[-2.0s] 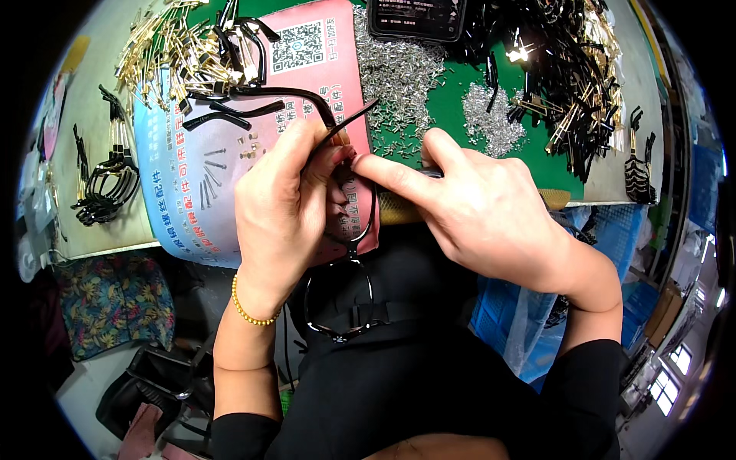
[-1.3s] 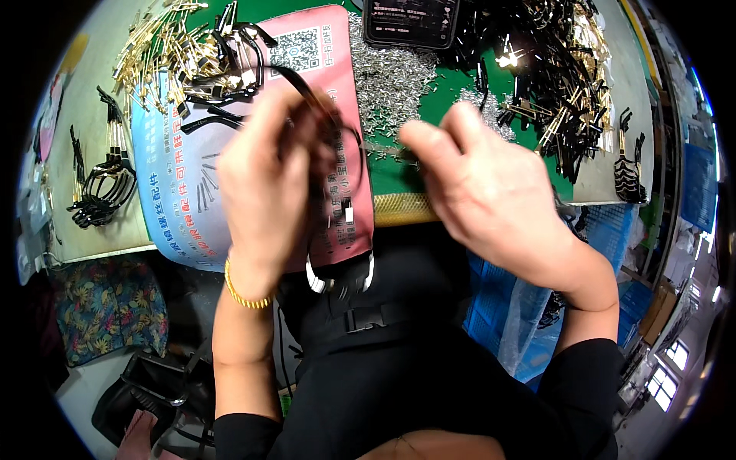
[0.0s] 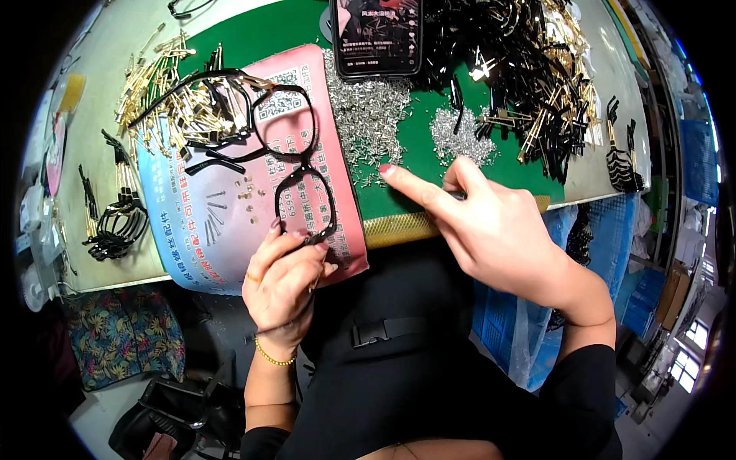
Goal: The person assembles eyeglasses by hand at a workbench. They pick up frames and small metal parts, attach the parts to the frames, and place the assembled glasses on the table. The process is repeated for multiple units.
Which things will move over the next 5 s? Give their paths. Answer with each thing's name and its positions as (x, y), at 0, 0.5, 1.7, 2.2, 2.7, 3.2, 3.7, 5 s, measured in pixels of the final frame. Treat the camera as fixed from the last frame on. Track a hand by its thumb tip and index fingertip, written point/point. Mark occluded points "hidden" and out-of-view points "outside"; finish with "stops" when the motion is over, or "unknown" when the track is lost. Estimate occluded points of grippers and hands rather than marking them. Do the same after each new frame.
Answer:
black eyeglass frame: (305, 164) (309, 155) (315, 152) (111, 225) hidden hidden hidden hidden
black and gold temple arm: (301, 308) (275, 296) (298, 289) hidden hidden hidden hidden hidden
stack of assembled eyeglasses: (115, 221) (115, 221) (115, 221) (103, 241) (122, 215) (656, 153) (631, 148) (631, 148)
electric screwdriver: (455, 195) (508, 212) (501, 211) (453, 235) (415, 225) (431, 222) (447, 220) (564, 89)
left hand: (334, 264)/(317, 265) (326, 252)/(309, 248) (318, 235)/(311, 226) (164, 210)/(140, 212) (119, 231)/(105, 230) (645, 164)/(646, 134) (666, 125)/(656, 92) (259, 204)/(271, 198)
right hand: (454, 221)/(402, 177) (412, 238)/(343, 217) (384, 235)/(348, 203) (433, 212)/(413, 206) (397, 213)/(374, 212) (400, 167)/(357, 175) (422, 190)/(402, 190) (543, 82)/(562, 97)

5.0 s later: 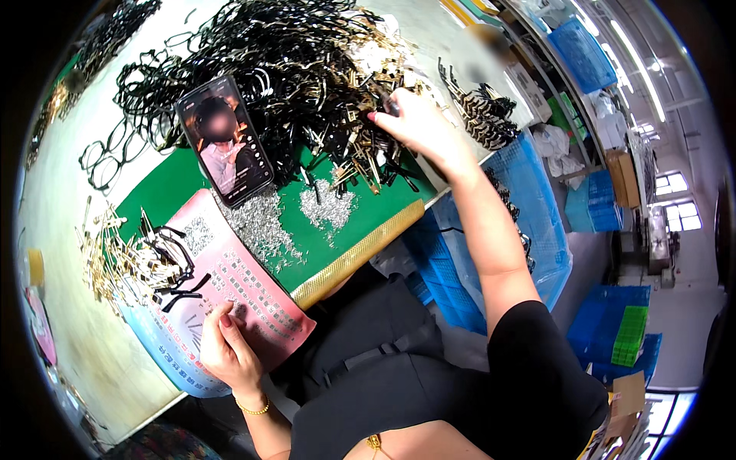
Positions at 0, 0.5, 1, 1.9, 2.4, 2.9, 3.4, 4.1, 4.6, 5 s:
electric screwdriver: (393, 109) (417, 97) (441, 172) (414, 209) (416, 206) (417, 206) (418, 207) (413, 207) (387, 248) (379, 258)
handful of gold metal temple pieces: hidden hidden (101, 264) (101, 264) (104, 241) (86, 241) (134, 277) (134, 277) hidden hidden
black plastic temple tip: hidden hidden (416, 176) (414, 199) (415, 193) (415, 191) (417, 193) (412, 192) (378, 230) (381, 251)
left hand: (222, 314)/(228, 307) (228, 313)/(230, 306) (151, 304)/(141, 311) (84, 234)/(56, 250) (125, 225)/(109, 217) (100, 245)/(89, 232) (120, 213)/(106, 199) (124, 300)/(118, 298) (342, 295)/(346, 291) (343, 291)/(343, 293)
right hand: (372, 117)/(397, 114) (384, 104)/(396, 102) (408, 176)/(413, 175) (388, 215)/(394, 212) (392, 209)/(398, 208) (392, 206)/(398, 206) (393, 208)/(398, 207) (388, 208)/(393, 209) (351, 247)/(359, 248) (348, 260)/(352, 259)

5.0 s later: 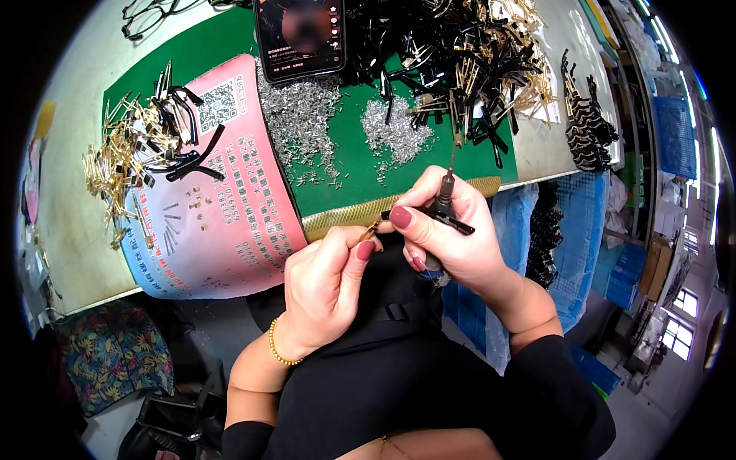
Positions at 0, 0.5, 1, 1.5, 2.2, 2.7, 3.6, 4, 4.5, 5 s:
electric screwdriver: (437, 224) (441, 227) (455, 214) (446, 211) (449, 211) (440, 203) (433, 195) (432, 193) (413, 188) (435, 246)
black plastic temple tip: (443, 217) (442, 214) (443, 193) (442, 196) (445, 197) (342, 113) (307, 141) (312, 139) (316, 137) (331, 141)
gold metal temple piece: (370, 231) (378, 245) (385, 236) (380, 230) (385, 230) (332, 187) (299, 210) (302, 204) (305, 200) (316, 201)
left hand: (370, 244)/(369, 245) (373, 253)/(374, 262) (380, 248)/(383, 257) (372, 235)/(376, 251) (379, 238)/(385, 247) (338, 200)/(344, 174) (306, 215)/(317, 201) (305, 211)/(319, 199) (309, 209)/(323, 198) (321, 214)/(321, 196)
right hand: (397, 210)/(401, 209) (391, 229)/(404, 228) (405, 199)/(405, 194) (393, 206)/(405, 203) (393, 210)/(405, 203) (430, 205)/(404, 179) (425, 198)/(399, 172) (422, 196)/(396, 172) (417, 195)/(385, 167) (367, 218)/(335, 187)

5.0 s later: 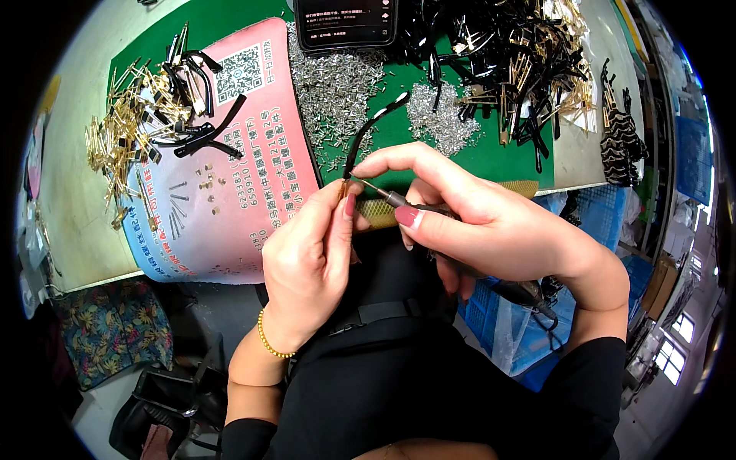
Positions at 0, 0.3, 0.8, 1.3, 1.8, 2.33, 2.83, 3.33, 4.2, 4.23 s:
electric screwdriver: (477, 255) (485, 266) (260, 127) (347, 156) (507, 195) (482, 204) (480, 214) (478, 202) (469, 203) (467, 214)
black plastic temple tip: (368, 124) (398, 129) (87, 208) (110, 234) (121, 271) (355, 334) (363, 330) (278, 269) (304, 252) (308, 251)
gold metal temple piece: (345, 190) (357, 192) hidden hidden hidden hidden hidden (318, 245) hidden hidden
black plastic temple tip: (225, 122) (225, 122) (220, 124) (242, 155) (472, 169) (466, 168) (413, 188) (333, 109) (370, 125) (371, 126)
gold metal temple piece: hidden hidden hidden (140, 207) (218, 212) (394, 226) (378, 230) (342, 184) (359, 189) (360, 190)
left hand: (350, 205)/(352, 185) (350, 208)/(352, 180) (121, 225)/(134, 217) (124, 221)/(120, 214) (122, 195)/(127, 181) (388, 239)/(388, 225) (376, 242)/(381, 225) (350, 194)/(357, 171) (361, 203)/(371, 182) (361, 203)/(371, 182)
right hand: (408, 217)/(371, 177) (422, 223)/(400, 192) (295, 140)/(278, 114) (311, 181)/(293, 148) (448, 203)/(451, 193) (436, 182)/(435, 176) (448, 217)/(450, 180) (474, 203)/(444, 171) (457, 205)/(425, 164) (452, 213)/(418, 171)

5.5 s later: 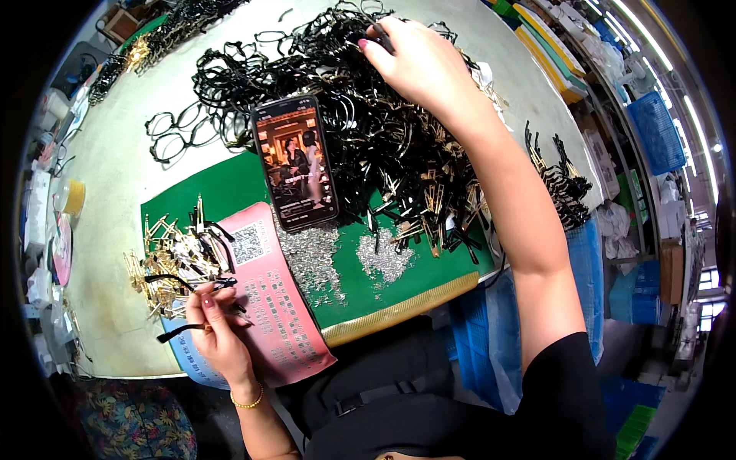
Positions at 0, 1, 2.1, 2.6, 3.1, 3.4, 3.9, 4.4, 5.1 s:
electric screwdriver: (385, 44) (435, 97) (392, 328) (403, 304) (397, 301) (365, 320) (357, 316) (347, 313) (343, 299)
black plastic temple tip: (178, 331) (186, 323) (271, 364) (260, 318) (211, 292) (249, 285) (271, 312) (272, 286) (234, 256)
black plastic temple tip: (170, 277) (181, 273) (262, 290) (217, 286) (175, 280) (222, 281) (299, 302) (240, 279) (208, 245)
gold metal temple piece: (200, 294) hidden (278, 310) (277, 306) (276, 303) (275, 301) (280, 298) (285, 295) (264, 276)
black eyeglass frame: hidden (414, 68) (305, 337) (298, 326) (302, 330) (309, 370) (312, 369) (314, 368) (305, 337)
left hand: (204, 300)/(209, 284) (211, 296)/(217, 283) (282, 317)/(285, 302) (289, 311)/(296, 300) (244, 297)/(245, 284) (278, 310)/(278, 295) (282, 310)/(288, 304) (287, 311)/(286, 299) (263, 283)/(265, 269)
right hand: (358, 52)/(381, 44) (412, 103)/(431, 88) (383, 341)/(375, 315) (400, 318)/(365, 301) (400, 312)/(356, 293) (372, 334)/(319, 323) (367, 329)/(317, 321) (355, 322)/(305, 314) (356, 307)/(337, 286)

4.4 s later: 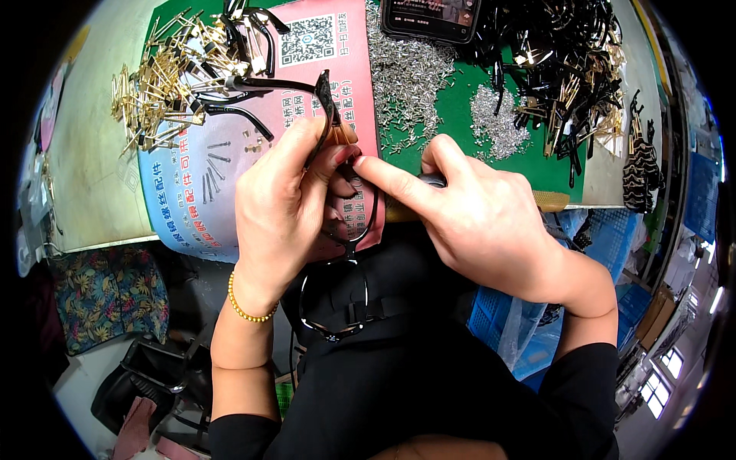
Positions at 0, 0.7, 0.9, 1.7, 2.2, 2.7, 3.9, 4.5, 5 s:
electric screwdriver: (432, 181) (430, 159) (443, 163) (489, 180) (514, 193) (541, 206) (531, 210) (564, 201) (592, 193)
black plastic temple tip: (327, 109) (283, 49) (123, 52) (196, 227) (271, 318) (264, 340) (213, 292) (113, 237) (59, 191)
gold metal temple piece: hidden hidden hidden hidden (324, 236) (329, 226) (299, 230) (162, 222) (71, 216)
black plastic temple tip: (282, 84) (248, 18) outside outside outside outside outside (87, 116) (83, 117)
gold metal temple piece: (343, 129) (322, 90) (311, 36) (311, 36) (271, 17) (293, 12) (300, 13) (162, 78) (99, 138)
black eyeglass frame: (348, 251) (354, 201) (331, 145) (331, 145) (323, 116) (325, 116) (323, 123) (188, 156) (95, 202)
left hand: (338, 154)/(344, 135) (317, 100)/(328, 79) (238, 50)/(236, 12) (228, 203)/(226, 185) (334, 229)/(324, 227) (336, 227)/(332, 223) (319, 222)/(304, 209) (98, 126)/(88, 124) (210, 85)/(209, 72)
right hand: (432, 198)/(370, 164) (442, 178)/(432, 138) (492, 196)/(457, 153) (485, 197)/(438, 143) (429, 227)/(364, 193) (431, 223)/(367, 192) (421, 218)/(416, 185) (548, 96)/(553, 83) (563, 181)/(558, 156)

